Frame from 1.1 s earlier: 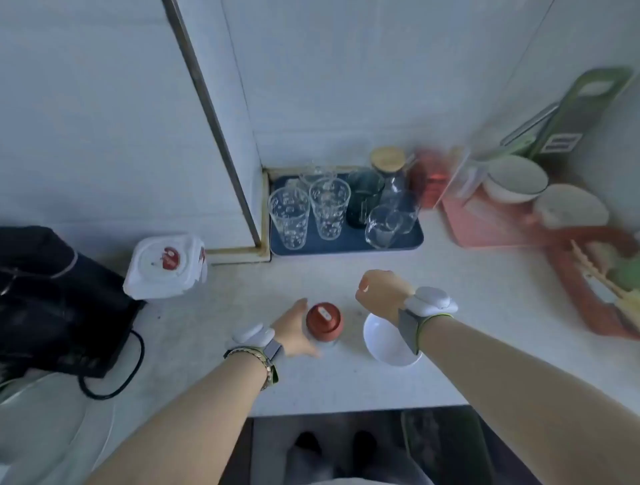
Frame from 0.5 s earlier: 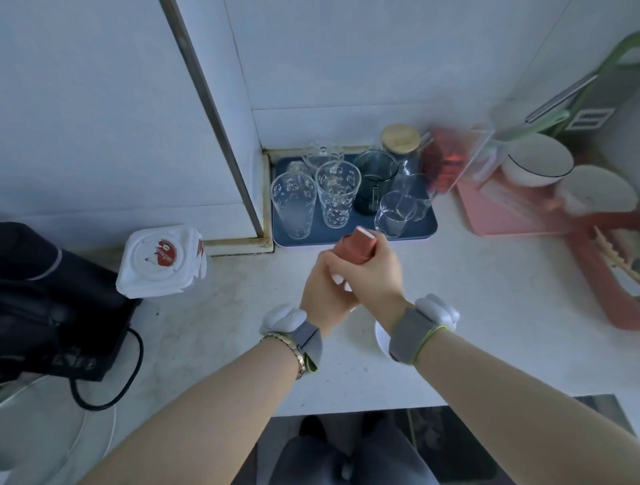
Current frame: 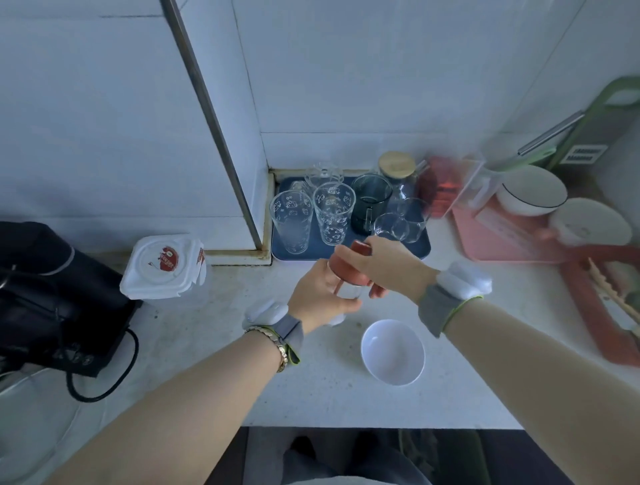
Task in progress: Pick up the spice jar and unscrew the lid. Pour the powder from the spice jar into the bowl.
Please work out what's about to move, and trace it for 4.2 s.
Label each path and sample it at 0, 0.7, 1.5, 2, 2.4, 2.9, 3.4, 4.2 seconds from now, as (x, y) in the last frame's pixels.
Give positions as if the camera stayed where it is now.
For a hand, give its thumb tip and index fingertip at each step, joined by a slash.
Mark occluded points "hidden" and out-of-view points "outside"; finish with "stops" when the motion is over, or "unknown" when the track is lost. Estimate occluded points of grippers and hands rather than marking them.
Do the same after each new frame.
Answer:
clear glass spice jar: (342, 292) (341, 300) (358, 326) (373, 339) (382, 325) (389, 341) (395, 341) (344, 288)
red jar lid with attached spoon: (350, 264) (365, 267) (445, 300) (442, 309) (444, 310) (449, 313) (445, 310) (427, 264)
left hand: (356, 300)/(343, 276) (359, 315)/(345, 283) (358, 346)/(364, 302) (356, 335)/(385, 310) (396, 340)/(407, 320) (399, 357)/(392, 323) (412, 357)/(413, 315) (357, 300)/(351, 284)
right hand: (335, 249)/(354, 257) (352, 287)/(351, 257) (425, 301)/(443, 281) (425, 312)/(443, 290) (426, 313)/(447, 291) (433, 314)/(453, 295) (428, 311)/(449, 291) (408, 261)/(429, 242)

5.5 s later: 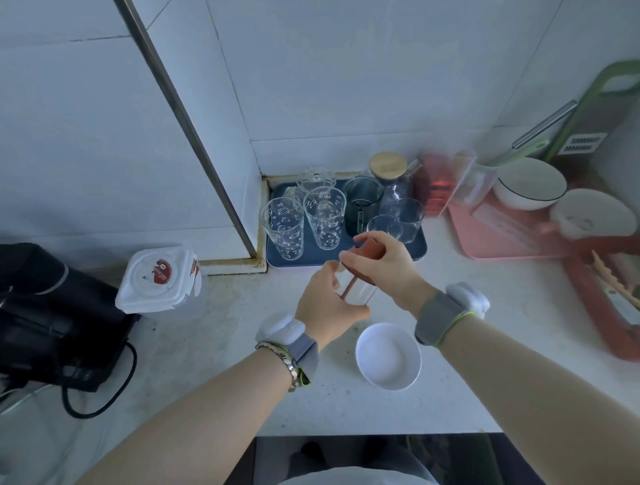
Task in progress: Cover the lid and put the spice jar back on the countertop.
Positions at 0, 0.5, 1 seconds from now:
clear glass spice jar: (354, 287) (360, 300) (367, 287)
left hand: (369, 307)/(347, 276) (383, 318)/(353, 289) (370, 309)/(339, 269)
right hand: (339, 257)/(351, 237) (355, 261)/(365, 255) (355, 276)/(374, 249)

